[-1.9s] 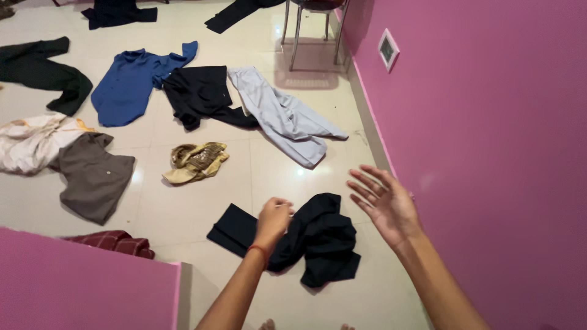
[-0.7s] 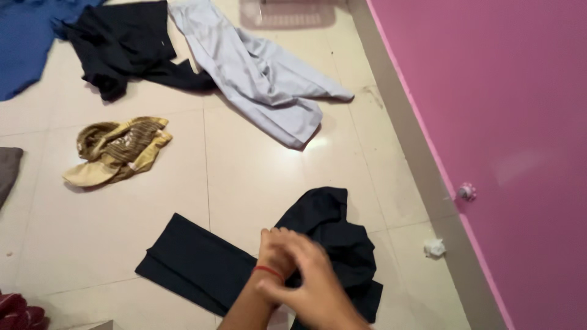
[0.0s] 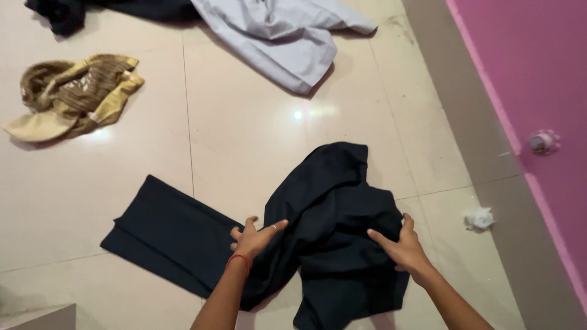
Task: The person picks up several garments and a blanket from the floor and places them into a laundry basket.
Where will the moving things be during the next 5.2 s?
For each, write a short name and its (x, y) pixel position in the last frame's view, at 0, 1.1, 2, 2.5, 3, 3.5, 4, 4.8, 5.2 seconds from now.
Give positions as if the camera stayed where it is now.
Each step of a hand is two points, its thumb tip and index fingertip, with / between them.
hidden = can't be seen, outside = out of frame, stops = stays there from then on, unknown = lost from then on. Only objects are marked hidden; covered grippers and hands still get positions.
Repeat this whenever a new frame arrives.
black trousers: (307, 229) (346, 244) hidden hidden hidden hidden hidden hidden hidden
left hand: (285, 224)/(252, 218) (111, 174)/(146, 202) unknown
right hand: (371, 232)/(409, 217) (514, 241)/(479, 240) unknown

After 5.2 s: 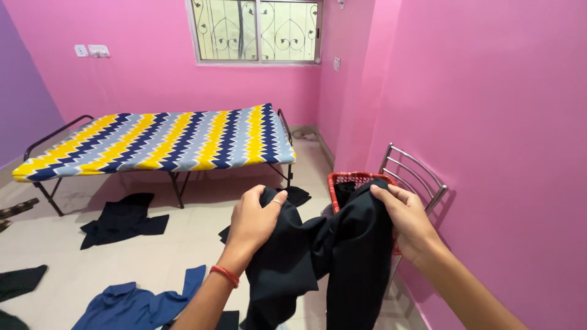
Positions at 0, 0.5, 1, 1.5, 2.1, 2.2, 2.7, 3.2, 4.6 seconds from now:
black trousers: (319, 252) (292, 234) (290, 210) (301, 175) (337, 143) (347, 139) (378, 107) (374, 137) (363, 188)
left hand: (283, 191)/(271, 199) (261, 170)/(249, 182) (253, 163)/(247, 174) (267, 142)/(262, 148) (348, 125)/(329, 115) (356, 121)/(341, 111) (381, 80)/(376, 70) (375, 113)/(363, 98) (348, 148)/(352, 146)
right hand: (375, 188)/(366, 191) (343, 172)/(337, 179) (325, 160)/(320, 164) (332, 136)/(326, 141) (351, 102)/(345, 105) (362, 99)/(357, 101) (397, 60)/(393, 62) (384, 93)/(382, 94) (380, 145)/(376, 142)

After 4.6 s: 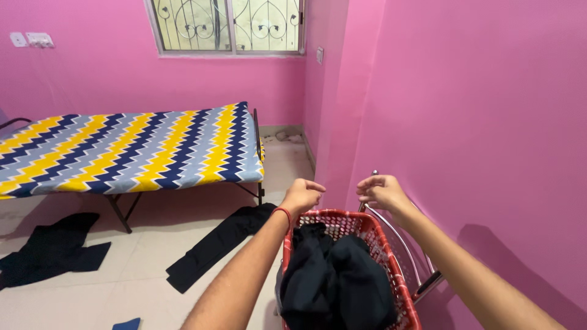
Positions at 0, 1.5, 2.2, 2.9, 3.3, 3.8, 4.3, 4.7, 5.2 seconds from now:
left hand: (317, 195)/(324, 191) outside unknown
right hand: (366, 192)/(360, 187) (82, 327)/outside outside unknown

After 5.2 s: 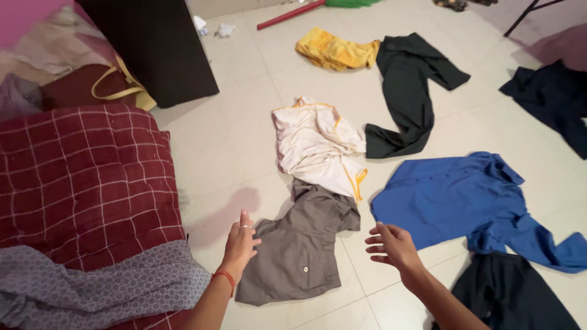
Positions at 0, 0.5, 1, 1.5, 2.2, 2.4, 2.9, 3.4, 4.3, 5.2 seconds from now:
grey-brown trousers: (298, 246) (298, 246) (298, 246) (298, 246) (319, 236) (340, 242) (472, 302) hidden hidden hidden
left hand: (243, 213)/(249, 223) (248, 203)/(255, 218) (260, 215)/(245, 223) (286, 241)/(263, 246) (292, 215)/(289, 216) (304, 211)/(299, 208) (412, 198)/(406, 186) outside unknown
right hand: (379, 224)/(371, 234) (358, 215)/(358, 217) (346, 229)/(359, 222) (331, 246)/(353, 245) (365, 239)/(358, 242) (401, 245)/(397, 252) outside unknown

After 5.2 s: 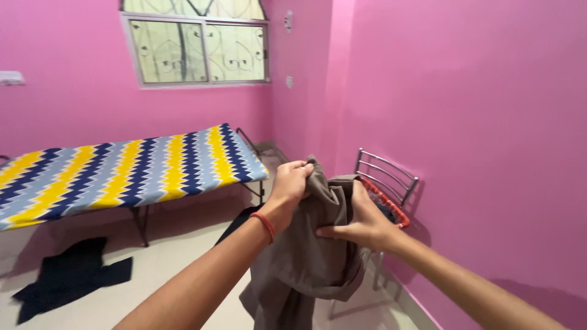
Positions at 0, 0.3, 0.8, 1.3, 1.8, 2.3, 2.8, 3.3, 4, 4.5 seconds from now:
grey-brown trousers: (307, 243) (339, 206) (370, 161) (382, 103) (346, 220) (346, 220) hidden hidden hidden hidden
left hand: (310, 166)/(317, 172) (338, 132)/(345, 137) (354, 109)/(347, 105) (356, 101)/(353, 97) (324, 130)/(322, 133) (244, 141)/(249, 145) (168, 152)/(172, 155) (154, 151)/(159, 151) (166, 157)/(170, 157) (201, 156)/(204, 157)
right hand: (319, 232)/(339, 184) (353, 169)/(361, 158) (382, 120)/(390, 116) (401, 63)/(407, 58) (368, 151)/(368, 154) (303, 128)/(304, 136) (250, 130)/(250, 137) (237, 131)/(237, 136) (236, 142)/(235, 147) (252, 158)/(252, 162)

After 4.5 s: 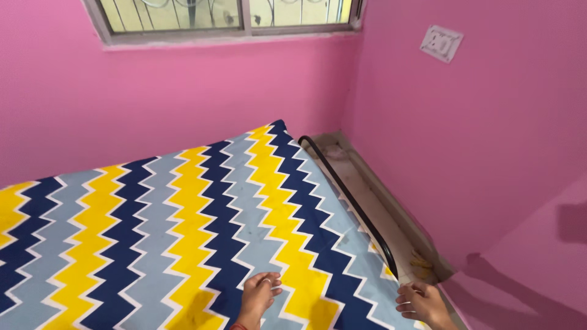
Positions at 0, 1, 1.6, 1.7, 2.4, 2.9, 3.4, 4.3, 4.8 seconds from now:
yellow, navy and grey zigzag bedsheet: (183, 243) (183, 243) (242, 207) (241, 205) (212, 216) outside outside outside outside
left hand: (272, 278)/(279, 277) (333, 251)/(322, 246) (326, 258)/(316, 259) (326, 252)/(317, 255) (270, 131)/(279, 131) (143, 131)/(181, 158) (58, 205)/(78, 202) outside/(21, 221) outside
right hand: (405, 288)/(400, 293) (370, 245)/(371, 247) (369, 223)/(372, 226) (364, 213)/(366, 219) (315, 60)/(307, 86) outside/(182, 10) (130, 155)/(135, 162) outside/(137, 239) (17, 300)/outside

